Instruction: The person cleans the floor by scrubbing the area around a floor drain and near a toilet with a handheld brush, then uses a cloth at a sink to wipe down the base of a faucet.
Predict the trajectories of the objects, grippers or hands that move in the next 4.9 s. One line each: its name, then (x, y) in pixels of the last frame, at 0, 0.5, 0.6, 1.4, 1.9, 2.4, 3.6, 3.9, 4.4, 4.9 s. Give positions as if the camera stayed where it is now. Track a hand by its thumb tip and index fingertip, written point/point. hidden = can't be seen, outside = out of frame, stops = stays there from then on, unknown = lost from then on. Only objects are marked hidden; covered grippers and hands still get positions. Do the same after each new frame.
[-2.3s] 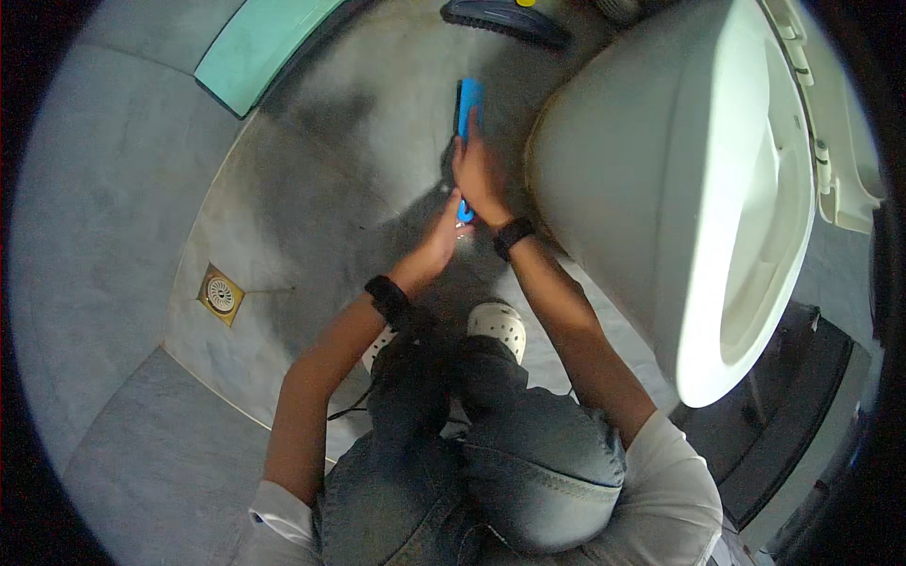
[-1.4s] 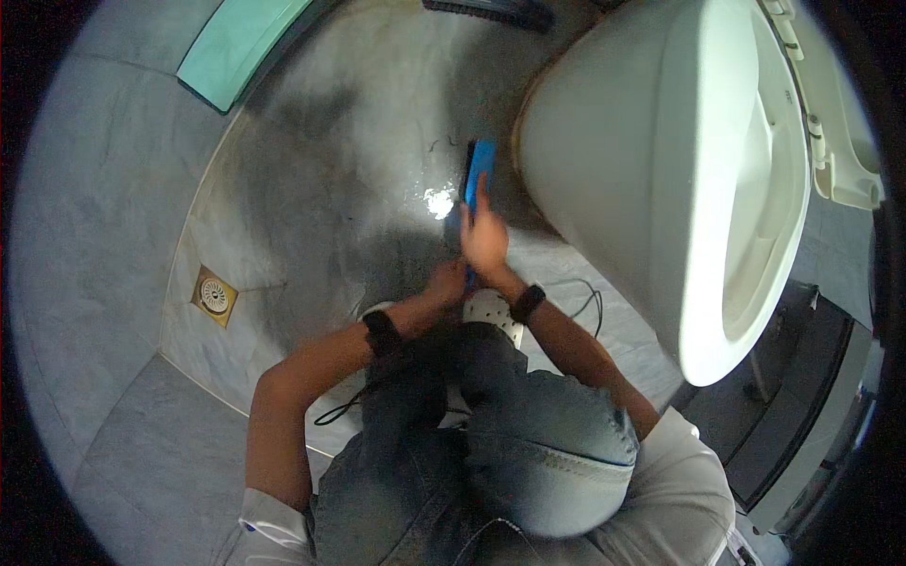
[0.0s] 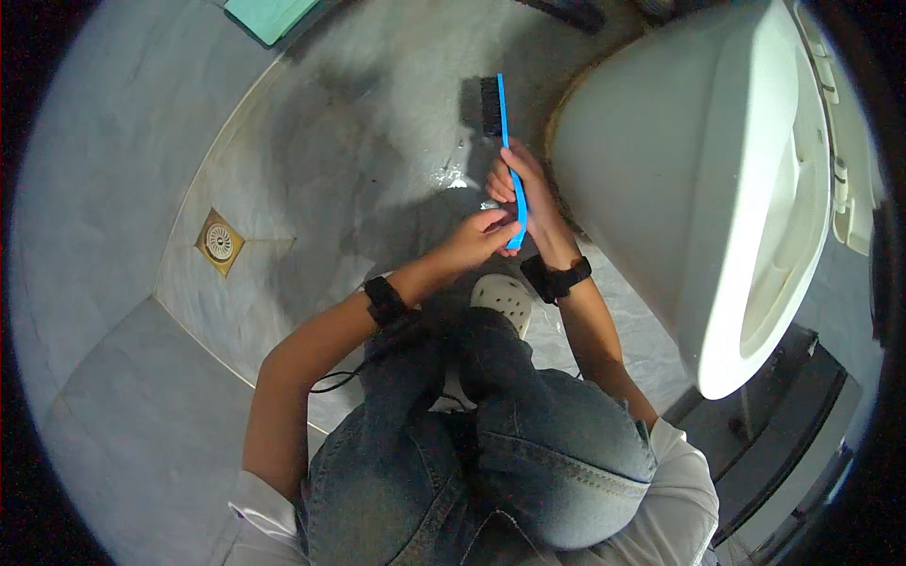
blue handheld scrub brush: (510, 158) (492, 159) (492, 159) (445, 189) (447, 197) (419, 205) (450, 153) (455, 149) (404, 174) (441, 76)
left hand: (518, 226)/(523, 224) (522, 237)/(513, 228) (522, 238)/(512, 229) (503, 250)/(508, 242) (491, 232)/(497, 237) (457, 206)/(479, 220) (488, 189)/(490, 196) (481, 191)/(490, 199) (450, 221)/(451, 209) (448, 151)/(453, 139)
right hand: (508, 149)/(496, 134) (509, 153)/(469, 143) (510, 152)/(467, 142) (451, 206)/(463, 189) (465, 202)/(478, 214) (440, 203)/(449, 204) (468, 154)/(469, 175) (460, 148)/(464, 172) (410, 171)/(422, 182) (430, 82)/(434, 103)

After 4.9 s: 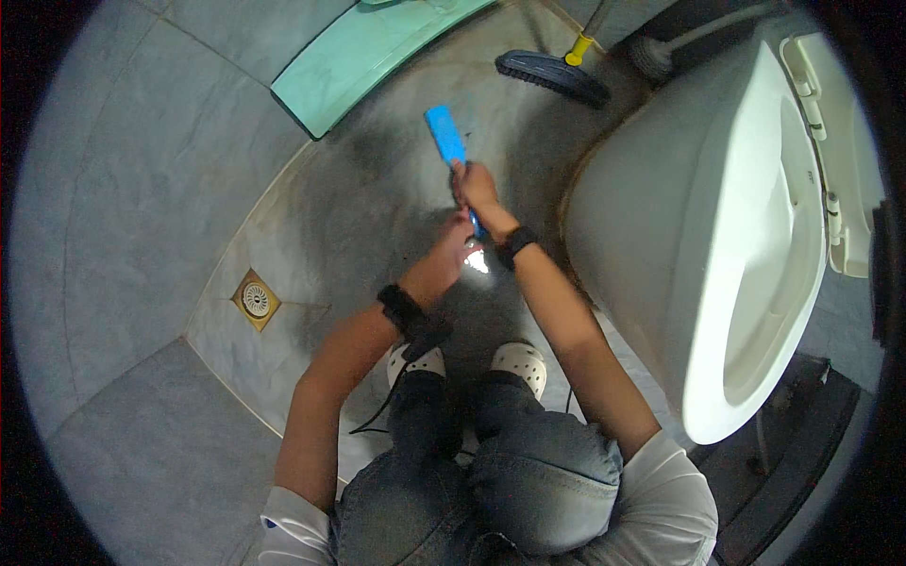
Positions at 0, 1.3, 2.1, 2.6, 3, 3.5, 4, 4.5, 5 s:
blue handheld scrub brush: (456, 157) (422, 174) (444, 235) (448, 205) (470, 236) (444, 188) (439, 188) (454, 217) (453, 234)
left hand: (465, 230)/(469, 218) (461, 226)/(455, 215) (476, 290)/(479, 284) (468, 256)/(474, 260) (479, 284)/(482, 286) (464, 225)/(471, 236) (467, 226)/(476, 238) (473, 254)/(480, 263) (480, 269)/(489, 277)
right hand: (446, 162)/(450, 181) (431, 178)/(435, 200) (448, 234)/(450, 255) (451, 206)/(450, 225) (466, 238)/(463, 252) (449, 187)/(448, 204) (438, 194)/(444, 207) (445, 219)/(449, 231) (449, 234)/(454, 246)

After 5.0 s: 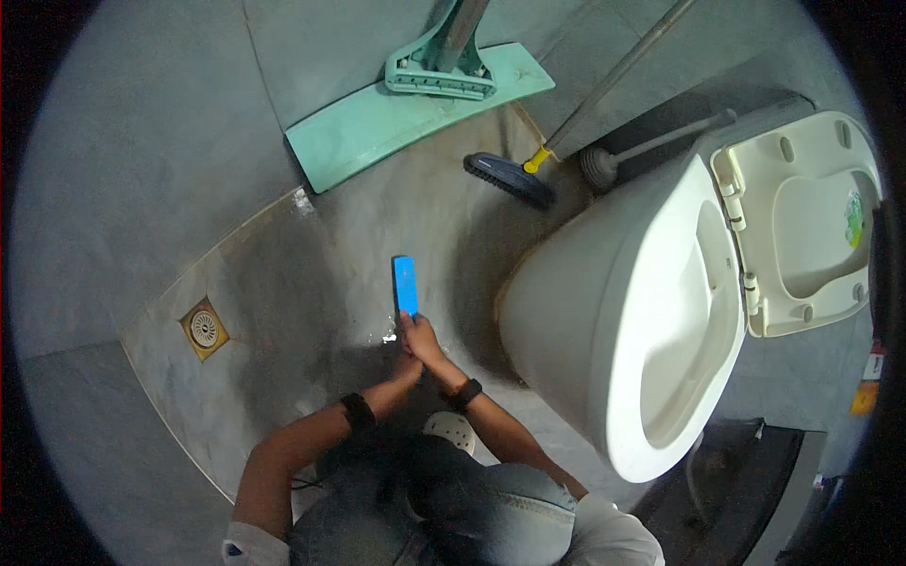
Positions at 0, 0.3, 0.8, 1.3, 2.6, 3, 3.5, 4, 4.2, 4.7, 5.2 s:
blue handheld scrub brush: (409, 307) (420, 287) (398, 315) (407, 246) (389, 199) (414, 213) (425, 203) (415, 169) (433, 166) (401, 171) (435, 148)
left hand: (431, 341)/(437, 350) (431, 328)/(439, 337) (428, 343)/(430, 340) (425, 290)/(428, 292) (410, 239)/(413, 252) (415, 246)/(416, 266) (416, 235)/(417, 258) (416, 195)/(413, 215) (430, 189)/(425, 211) (402, 197)/(404, 219) (430, 172)/(428, 187)
right hand: (405, 307)/(407, 319) (411, 288)/(414, 301) (394, 316)/(399, 324) (395, 247)/(400, 262) (395, 204)/(398, 214) (407, 212)/(404, 228) (418, 209)/(411, 221) (405, 172)/(401, 183) (423, 164)/(418, 180) (380, 181)/(381, 188) (428, 146)/(422, 161)

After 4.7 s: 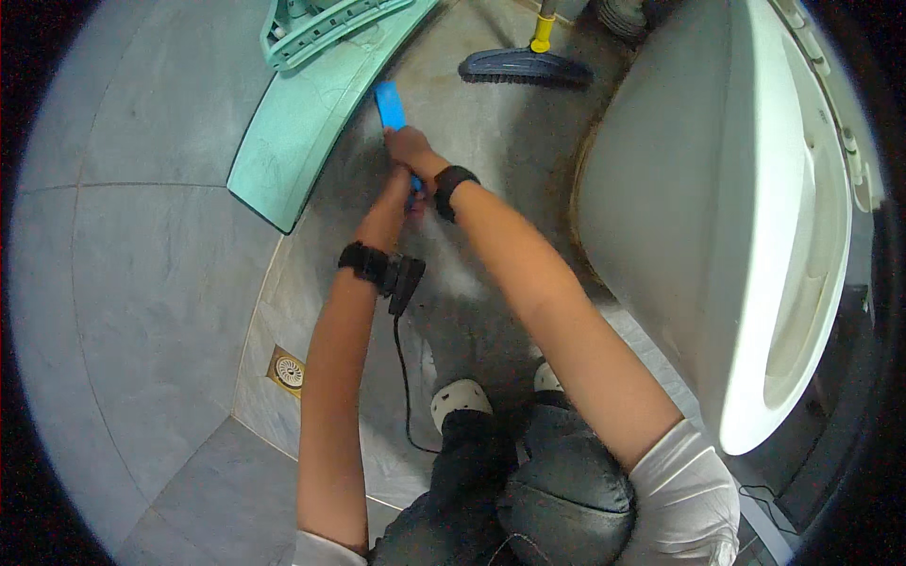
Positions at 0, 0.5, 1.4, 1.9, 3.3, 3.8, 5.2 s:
blue handheld scrub brush: (395, 125) (420, 78) (459, 139) (438, 77) (441, 187) (335, 290) (377, 299)
left hand: (407, 157)/(424, 177) (426, 111)/(432, 127) (462, 176)/(466, 197) (435, 105)/(445, 130) (466, 213)/(483, 228) (377, 301)/(394, 295) (425, 313)/(435, 309)
right hand: (381, 145)/(388, 149) (413, 78)/(418, 97) (446, 131)/(447, 151) (428, 86)/(424, 100) (431, 190)/(447, 204) (338, 298)/(352, 297) (380, 306)/(397, 305)

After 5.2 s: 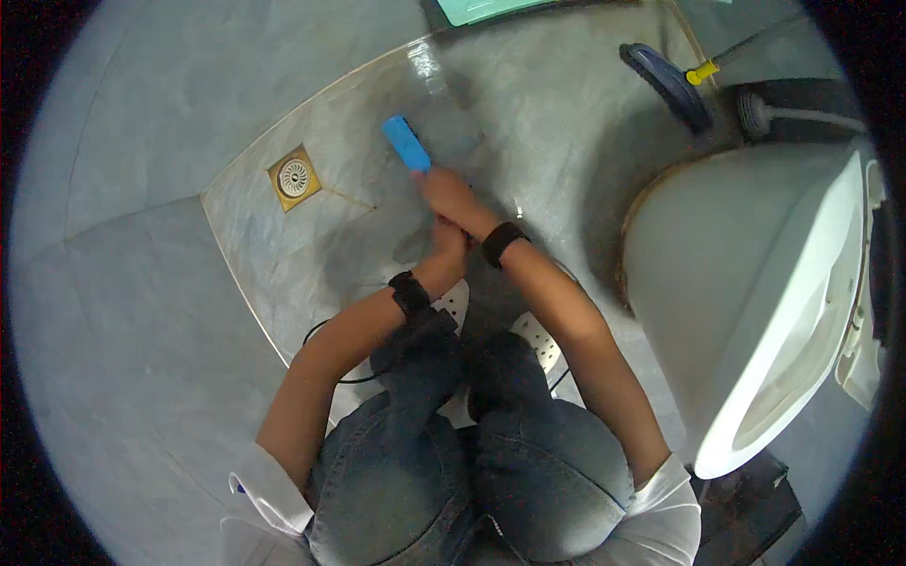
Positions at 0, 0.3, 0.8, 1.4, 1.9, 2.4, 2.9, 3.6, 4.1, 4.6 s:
blue handheld scrub brush: (419, 163) (504, 140) (440, 156) (582, 160) (573, 172) (582, 165) (585, 177) (604, 193) (589, 193) (579, 192)
left hand: (455, 201)/(465, 203) (514, 193)/(516, 197) (475, 200)/(485, 204) (543, 184)/(539, 176) (533, 141)/(534, 130) (454, 120)/(448, 106) (471, 119)/(465, 101) (493, 125)/(494, 115) (551, 120)/(552, 101) (543, 125)/(538, 122)
right hand: (421, 168)/(433, 179) (494, 149)/(494, 161) (437, 165)/(451, 183) (591, 151)/(572, 169) (579, 174)/(560, 196) (571, 161)/(572, 180) (587, 183)/(577, 200) (618, 210)/(593, 221) (591, 218)/(572, 216) (567, 218)/(557, 213)

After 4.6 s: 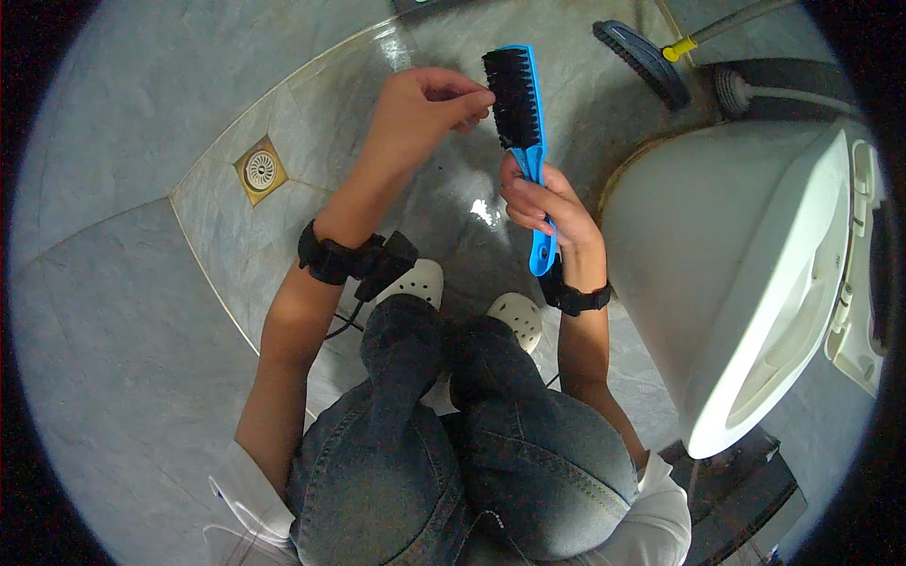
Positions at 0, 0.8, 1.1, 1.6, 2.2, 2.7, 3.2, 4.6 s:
blue handheld scrub brush: (529, 157) (535, 153) (540, 149) (607, 145) (593, 151) (564, 149) (540, 154) (534, 147)
left hand: (488, 96)/(485, 95) (456, 82)/(456, 83) (432, 75)/(433, 79) (376, 85)/(370, 84) (333, 118)/(329, 112) (316, 116)/(322, 103) (376, 88)/(372, 80) (485, 116)/(480, 107)
right hand: (519, 183)/(510, 179) (522, 174)/(517, 172) (526, 157)/(523, 164) (588, 140)/(589, 147) (577, 144)/(577, 151) (550, 146)/(550, 158) (537, 156)/(537, 179) (509, 169)/(502, 168)

